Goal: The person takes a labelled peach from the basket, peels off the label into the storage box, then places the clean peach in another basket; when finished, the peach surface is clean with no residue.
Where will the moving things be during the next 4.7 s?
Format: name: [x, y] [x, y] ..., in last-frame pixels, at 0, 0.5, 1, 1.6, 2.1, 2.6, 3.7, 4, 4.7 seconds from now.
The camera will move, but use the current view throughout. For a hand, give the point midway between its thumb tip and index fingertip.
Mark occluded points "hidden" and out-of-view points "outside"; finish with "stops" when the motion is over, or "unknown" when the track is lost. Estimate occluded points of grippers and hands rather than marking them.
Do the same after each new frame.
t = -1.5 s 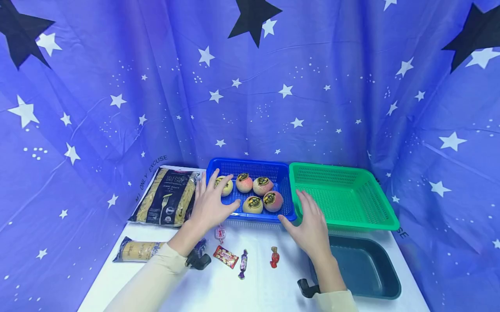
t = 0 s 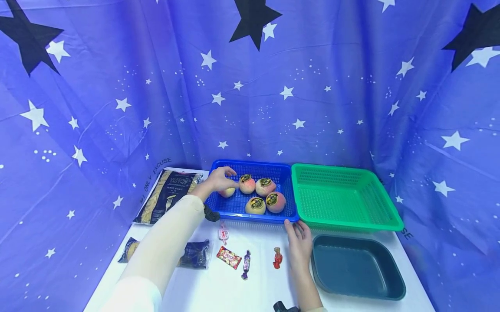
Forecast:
yellow peach: [227, 188] [228, 186] [228, 187] [229, 190] [237, 182] [245, 186] [246, 240] [247, 244] [247, 247]
black and gold label: hidden hidden hidden hidden hidden [239, 183] [236, 231] [235, 246] [245, 248]
left hand: [249, 180] [248, 182] [245, 186] [244, 191] [256, 184] [262, 183] [259, 234] [261, 243] [265, 247]
right hand: [304, 220] [303, 218] [303, 218] [301, 217] [302, 217] [302, 218] [301, 227] [298, 232] [271, 240]

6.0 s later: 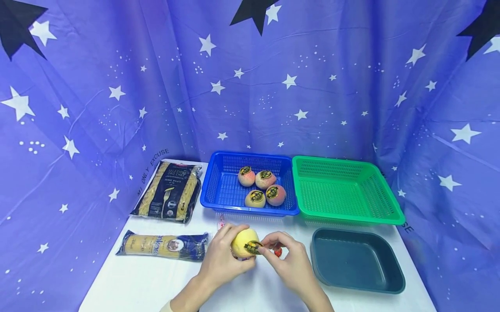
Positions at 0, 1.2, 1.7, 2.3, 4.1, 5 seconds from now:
yellow peach: [245, 244] [239, 253] [241, 255] [242, 256] [271, 262] [329, 217]
black and gold label: [252, 247] [329, 248] [332, 259] [331, 264] stops
left hand: [264, 244] [257, 254] [259, 255] [260, 256] [290, 261] [348, 216]
right hand: [271, 248] [342, 248] [343, 255] [344, 259] [413, 213] [408, 220]

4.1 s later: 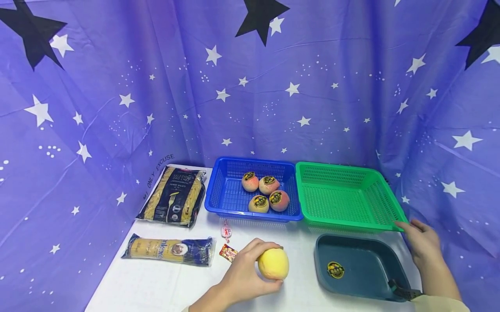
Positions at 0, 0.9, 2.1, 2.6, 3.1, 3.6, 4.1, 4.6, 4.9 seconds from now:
yellow peach: [273, 264] [332, 221] [327, 203] [354, 192] stops
left hand: [293, 265] [351, 220] [344, 200] [343, 200] [333, 194] [308, 176] [279, 169] [263, 172] [262, 175]
right hand: [417, 219] [412, 226] [412, 225] [413, 224] [420, 232] [381, 225] [334, 222] [315, 224] [312, 221]

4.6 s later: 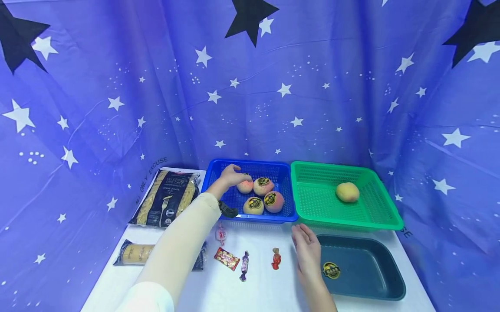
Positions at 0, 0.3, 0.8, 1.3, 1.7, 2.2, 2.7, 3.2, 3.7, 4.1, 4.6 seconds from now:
pink and yellow peach: [245, 185] [245, 185] [245, 184] [246, 183] [245, 183] [245, 176] [247, 175] [253, 197] [255, 230] [252, 240] [250, 244]
black and gold label: [243, 177] [243, 177] [245, 177] [245, 177] [243, 175] [243, 169] [246, 170] [254, 193] [257, 227] [257, 238] [259, 244]
left hand: [257, 173] [256, 176] [256, 176] [256, 182] [256, 182] [257, 175] [260, 174] [268, 197] [269, 229] [265, 240] [264, 246]
right hand: [309, 225] [307, 221] [303, 219] [303, 219] [303, 218] [302, 218] [302, 218] [302, 218] [302, 217] [296, 225] [267, 240]

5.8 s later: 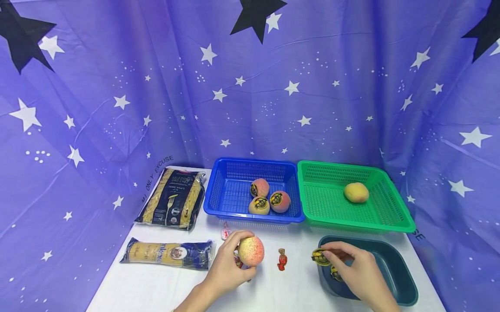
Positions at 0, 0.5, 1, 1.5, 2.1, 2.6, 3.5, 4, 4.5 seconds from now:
pink and yellow peach: [251, 251] [252, 253] [256, 256] [261, 260] [273, 268] [308, 265] [327, 203] [326, 202] [361, 204]
black and gold label: [321, 257] [342, 270] [340, 275] stops
left hand: [266, 252] [267, 255] [271, 257] [276, 261] [288, 269] [323, 265] [344, 203] [341, 200] [345, 205]
right hand: [333, 251] [349, 263] [354, 267] [375, 236] [423, 223] [416, 224] [408, 228] [407, 228] unknown

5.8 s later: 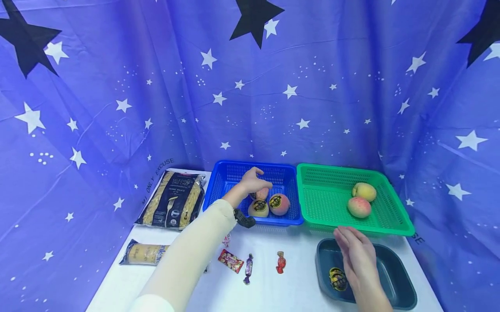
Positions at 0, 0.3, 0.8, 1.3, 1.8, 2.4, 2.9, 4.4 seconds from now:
pink peach: [260, 192] [260, 192] [260, 191] [260, 191] [260, 191] [258, 179] [264, 200] [255, 257]
left hand: [279, 180] [270, 183] [269, 184] [268, 185] [270, 187] [271, 173] [275, 193] [271, 256]
right hand: [354, 225] [337, 225] [309, 227] [307, 219] [305, 217] [305, 218] [305, 218] [276, 248]

